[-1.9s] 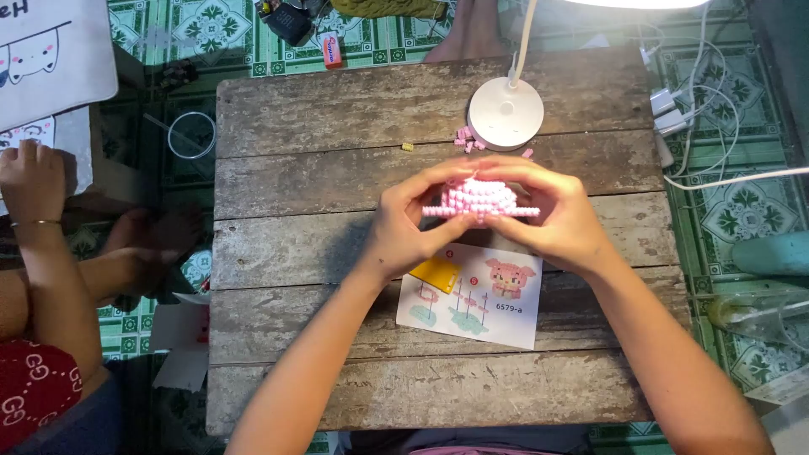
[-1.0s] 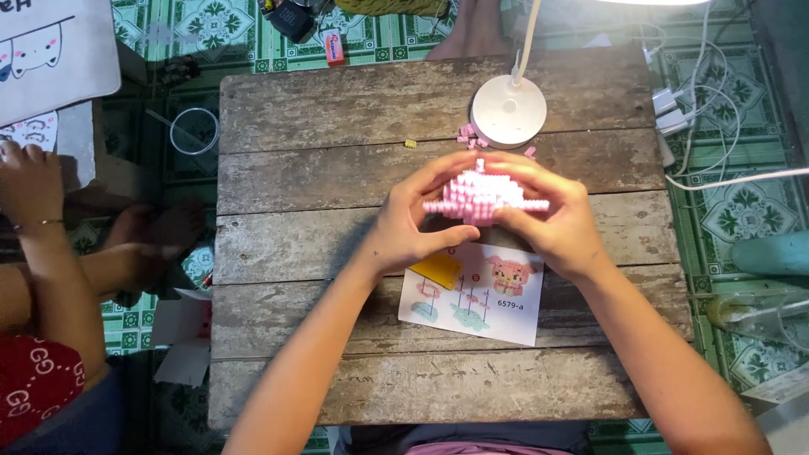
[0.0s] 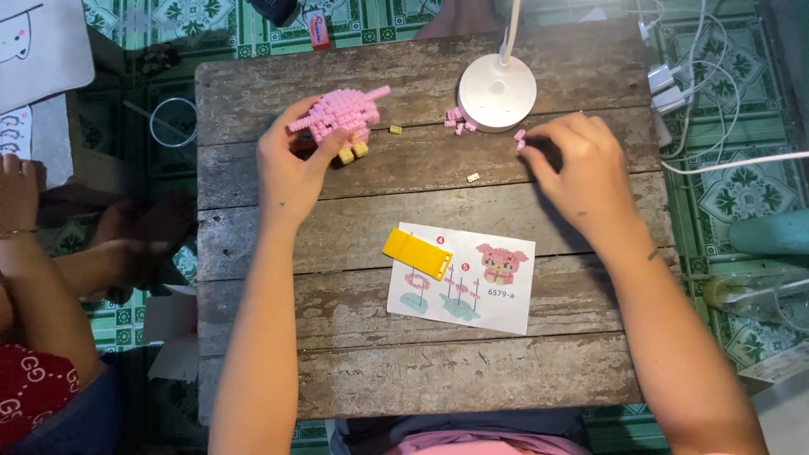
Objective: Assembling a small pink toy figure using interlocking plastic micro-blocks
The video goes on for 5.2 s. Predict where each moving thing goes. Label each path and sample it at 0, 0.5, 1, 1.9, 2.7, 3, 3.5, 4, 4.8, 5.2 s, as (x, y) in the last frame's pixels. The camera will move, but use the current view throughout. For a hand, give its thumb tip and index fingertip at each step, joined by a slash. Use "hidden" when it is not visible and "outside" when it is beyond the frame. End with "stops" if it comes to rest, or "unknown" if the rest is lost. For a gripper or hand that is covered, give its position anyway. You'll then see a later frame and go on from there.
small pink micro-block strip: (521, 145) (513, 163) (504, 180) (504, 173) (500, 174) (494, 175) (498, 174) (497, 175) (495, 177) (491, 178)
tiny yellow brick: (473, 177) (473, 177) (473, 177) (473, 177) (473, 177) (474, 175) (461, 167) (440, 154) stops
left hand: (346, 132)/(323, 102) (351, 140)/(320, 91) (422, 172)/(435, 165) (492, 176)/(492, 174) (477, 184)/(494, 165) (468, 183)/(479, 169) (456, 165)/(465, 159) (488, 190)/(502, 180) (488, 180)/(489, 175) (469, 161)/(478, 158)
right hand: (530, 149)/(531, 136) (513, 167)/(510, 161) (543, 167)/(542, 160) (520, 174)/(516, 173) (517, 179)/(515, 176) (514, 181)/(509, 179) (524, 139)/(518, 131) (524, 161)/(522, 157) (505, 176)/(501, 176) (501, 184)/(499, 183)

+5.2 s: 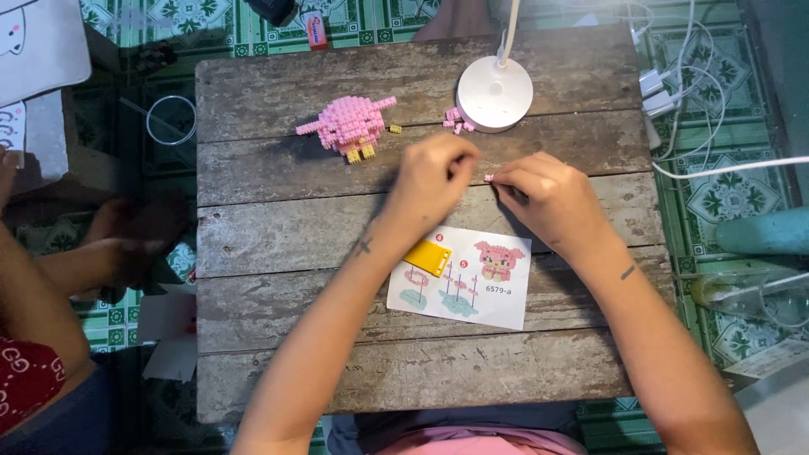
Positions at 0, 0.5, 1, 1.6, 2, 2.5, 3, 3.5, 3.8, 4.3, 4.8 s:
small pink micro-block strip: (489, 178) (491, 193) stops
left hand: (468, 161)/(477, 159) (446, 141)/(445, 142) (450, 146)/(452, 137) (462, 166)/(468, 163) (474, 161)/(468, 162) (475, 166)/(471, 164) (472, 166)/(472, 163) (456, 142)/(473, 140) (450, 152)/(458, 152) (476, 163)/(479, 161) (479, 161)/(480, 160)
right hand: (498, 184)/(497, 182) (476, 141)/(466, 138) (483, 155)/(479, 154) (510, 169)/(508, 167) (504, 174)/(500, 172) (489, 165)/(485, 164) (489, 167)/(487, 165) (488, 169)/(483, 163) (498, 161)/(489, 158) (495, 202)/(491, 192) (493, 197)/(491, 190)

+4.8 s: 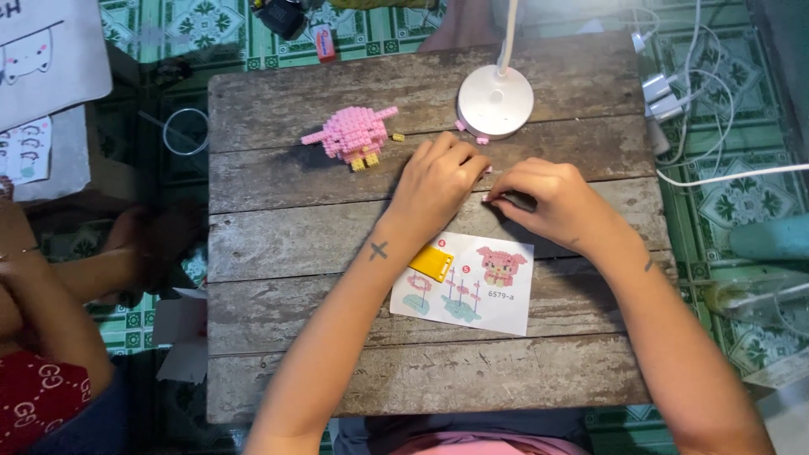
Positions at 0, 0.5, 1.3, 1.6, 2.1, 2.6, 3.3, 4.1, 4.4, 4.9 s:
pink micro-block pig figure: (354, 136) (354, 136) (351, 136) (351, 137) (351, 137) (351, 136) (352, 136) (353, 138) (354, 137) (383, 164)
small pink micro-block strip: (487, 197) (413, 128) hidden hidden hidden hidden hidden hidden hidden hidden
small pink micro-block strip: (488, 169) (314, 119) hidden hidden hidden hidden hidden hidden hidden hidden
left hand: (480, 167)/(480, 167) (305, 119)/(310, 107) (317, 138)/(317, 126) (319, 138)/(318, 126) (317, 137)/(317, 125) (318, 143)/(318, 125) (314, 136)/(321, 124) (312, 131)/(321, 121) (313, 139)/(324, 120) (347, 152)/(354, 134)
right hand: (494, 203)/(491, 196) (425, 130)/(418, 127) (381, 120)/(378, 113) (379, 121)/(376, 116) (382, 120)/(377, 113) (391, 122)/(380, 114) (390, 121)/(379, 109) (388, 122)/(379, 111) (389, 119)/(381, 107) (420, 138)/(412, 132)

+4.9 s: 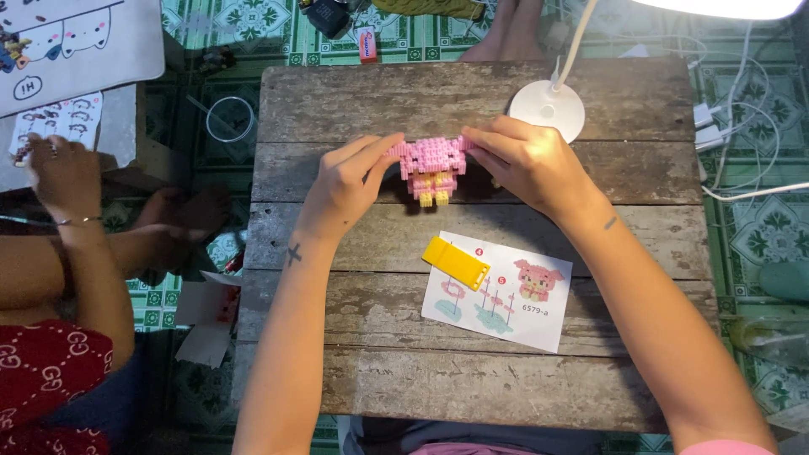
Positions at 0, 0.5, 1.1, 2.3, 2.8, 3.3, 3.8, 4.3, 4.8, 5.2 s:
pink micro-block pig figure: (431, 167) (433, 170) (443, 177) (354, 137) (377, 146) (390, 154) (375, 147) (364, 143) stops
flat pink micro-block head top: hidden hidden hidden hidden hidden hidden (420, 134) (480, 169) (477, 182) (480, 186)
tiny yellow brick: (443, 141) (443, 141) (443, 141) (443, 141) (433, 152) (439, 168) (446, 186) (446, 186) hidden hidden
left hand: (398, 152)/(407, 135) (398, 154)/(411, 128) (420, 170)/(423, 152) (372, 141)/(353, 112) (394, 163)/(371, 120) (408, 172)/(387, 129) (401, 165)/(376, 125) (395, 155)/(374, 119) (493, 206)/(485, 161) (497, 209)/(495, 180)
right hand: (471, 145)/(465, 138) (532, 144)/(525, 136) (492, 167)/(473, 138) (485, 183)/(480, 179) (433, 160)/(432, 153) (425, 149)/(420, 135) (455, 144)/(454, 131) (522, 182)/(507, 171) (507, 200)/(507, 185) (507, 200)/(511, 193)

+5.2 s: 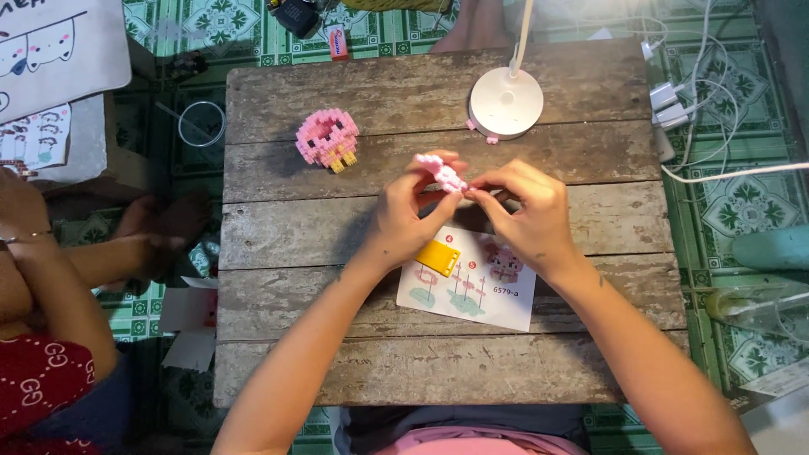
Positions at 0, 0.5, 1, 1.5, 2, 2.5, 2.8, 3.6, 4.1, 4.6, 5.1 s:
flat pink micro-block head top: (442, 174) (433, 181) (413, 191) (404, 189) (401, 183) (406, 197) (408, 197) (446, 189) (451, 193) (452, 193) (433, 185)
left hand: (461, 196)/(457, 168) (460, 193)/(451, 168) (457, 192)/(426, 189) (447, 185)/(445, 182) (443, 171)/(440, 178) (391, 148)/(410, 151) (393, 151)/(414, 153) (460, 195)/(456, 151) (464, 198)/(470, 158) (458, 201)/(469, 166) (461, 185)/(464, 165)
right hand: (469, 187)/(472, 180) (467, 189)/(464, 185) (469, 185)/(461, 183) (464, 197)/(460, 185) (472, 179)/(462, 166) (481, 154)/(485, 128) (480, 158)/(477, 136) (459, 180)/(459, 156) (467, 186)/(468, 172) (461, 188)/(464, 173) (466, 186)/(472, 166)

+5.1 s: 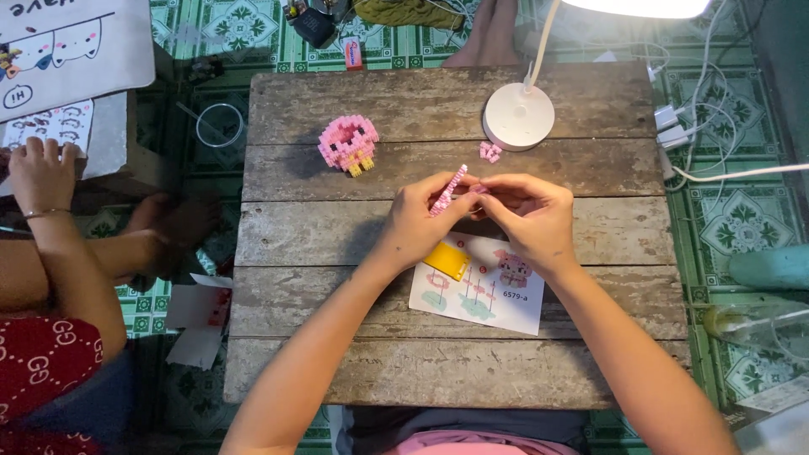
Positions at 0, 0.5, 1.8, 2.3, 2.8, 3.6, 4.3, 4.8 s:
flat pink micro-block head top: (447, 193) (445, 197) (445, 192) (450, 204) (440, 199) (444, 201) (440, 185) (433, 183)
left hand: (475, 194)/(478, 176) (466, 198)/(466, 193) (460, 193)/(467, 176) (463, 210)/(469, 211) (447, 201)/(464, 211) (450, 194)/(466, 197) (452, 185)/(446, 164) (443, 187)/(447, 174)
right hand: (479, 196)/(485, 177) (480, 203)/(480, 196) (493, 163)/(497, 146) (479, 192)/(479, 179) (489, 192)/(485, 179) (472, 201)/(479, 211) (475, 193)/(471, 196) (478, 188)/(469, 191)

